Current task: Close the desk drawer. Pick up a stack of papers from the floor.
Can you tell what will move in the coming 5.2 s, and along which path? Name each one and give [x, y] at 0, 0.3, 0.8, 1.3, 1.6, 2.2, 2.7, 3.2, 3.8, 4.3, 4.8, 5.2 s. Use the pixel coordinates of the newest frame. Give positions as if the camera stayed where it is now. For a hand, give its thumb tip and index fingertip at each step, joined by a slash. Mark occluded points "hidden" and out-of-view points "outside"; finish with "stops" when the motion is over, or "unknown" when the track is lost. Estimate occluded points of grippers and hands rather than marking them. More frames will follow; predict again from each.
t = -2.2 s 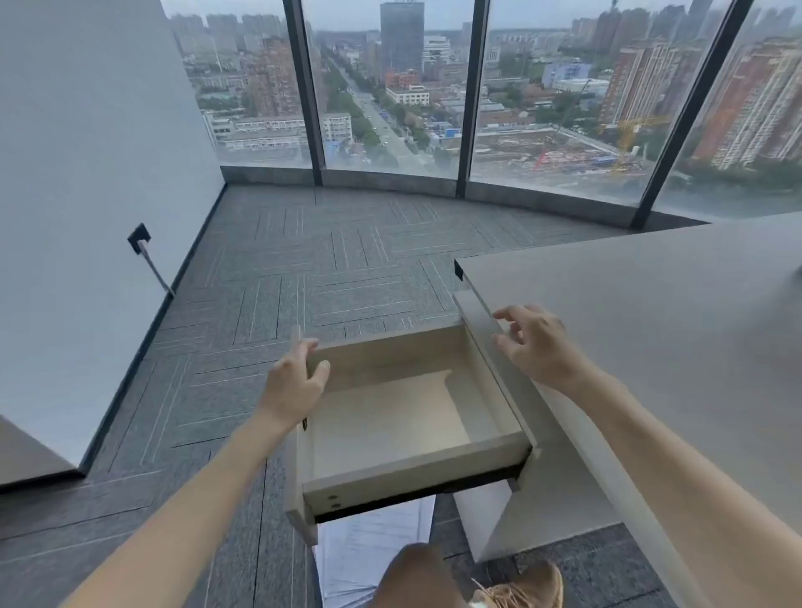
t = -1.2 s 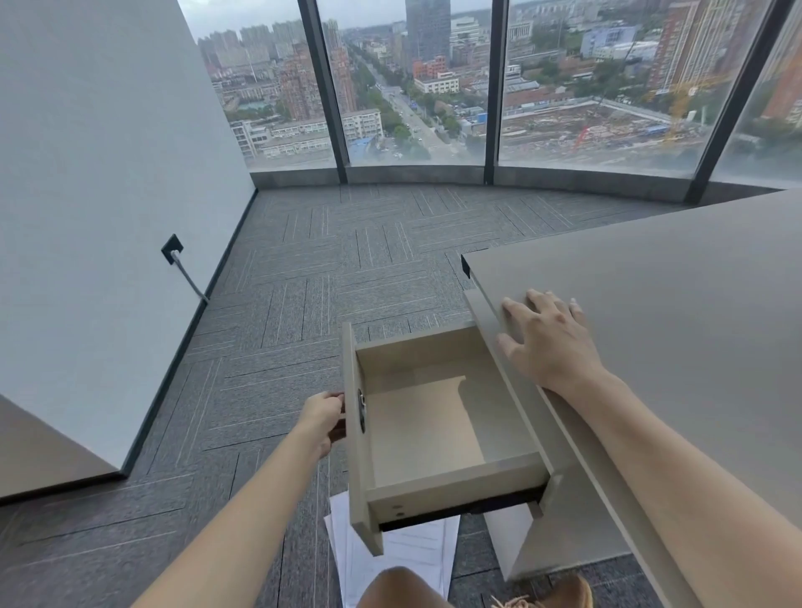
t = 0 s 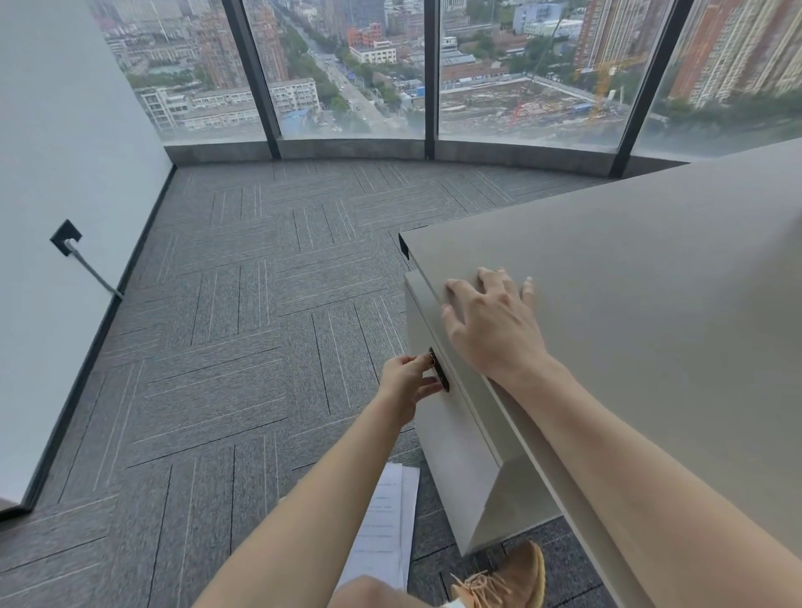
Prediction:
stack of printed white papers: [380, 527] [380, 527] [380, 527] [380, 527] [380, 527] [380, 527] [380, 527] [380, 527] [336, 509] [328, 510] stops
left hand: [436, 355]/[435, 364] [438, 357]/[438, 361] [436, 361]/[440, 367] [426, 358]/[434, 383] [386, 371]/[385, 385] [151, 476]/[157, 472] [209, 497]/[211, 495] [279, 507]/[277, 504] [289, 549]/[284, 545] [302, 552]/[286, 553] [307, 549]/[289, 553] [307, 547]/[298, 547]
right hand: [448, 305]/[450, 290] [447, 305]/[453, 293] [447, 305]/[451, 291] [449, 303]/[453, 291] [438, 326]/[446, 309] [187, 481]/[229, 411] [281, 469]/[301, 448] [352, 478]/[363, 470] [379, 520]/[401, 498] [374, 523]/[395, 497] [375, 520]/[391, 499] [373, 525]/[377, 522]

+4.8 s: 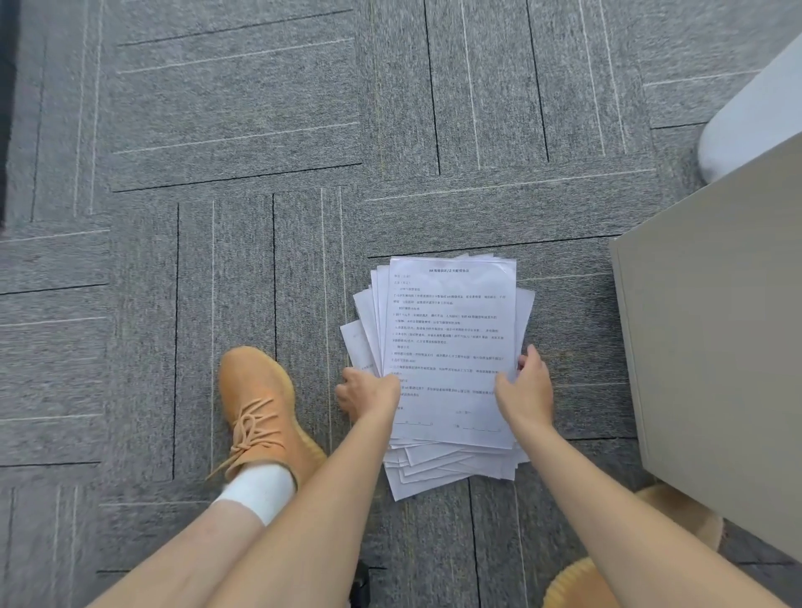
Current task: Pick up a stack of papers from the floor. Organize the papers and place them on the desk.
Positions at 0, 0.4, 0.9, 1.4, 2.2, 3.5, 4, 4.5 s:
stack of printed white papers: [447, 364] [442, 365] [442, 375] [436, 299] hidden hidden hidden hidden
left hand: [387, 384]/[359, 377] [388, 382]/[372, 371] [391, 400]/[385, 363] [319, 349]/[318, 291] unknown
right hand: [502, 375]/[531, 347] [497, 379]/[501, 373] [496, 380]/[503, 372] [534, 316]/[530, 287] unknown

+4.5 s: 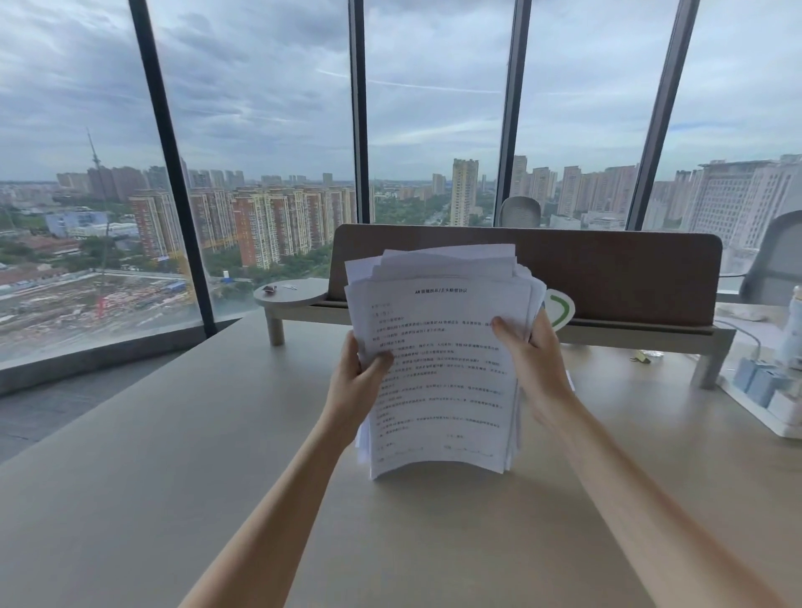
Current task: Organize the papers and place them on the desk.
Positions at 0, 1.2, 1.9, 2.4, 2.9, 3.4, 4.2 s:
stack of printed white papers: [441, 364] [441, 370] [440, 370] [405, 364] [292, 386] [247, 399] [247, 383]
left hand: [387, 360]/[383, 340] [390, 370]/[393, 350] [383, 398]/[393, 384] [352, 396]/[353, 398] [220, 405]/[229, 388] [189, 399]/[195, 385] [192, 379]/[195, 379]
right hand: [492, 322]/[496, 303] [492, 357]/[493, 350] [483, 390]/[485, 376] [454, 383]/[457, 368] [349, 388]/[333, 383] [296, 399]/[283, 400] [289, 380]/[290, 388]

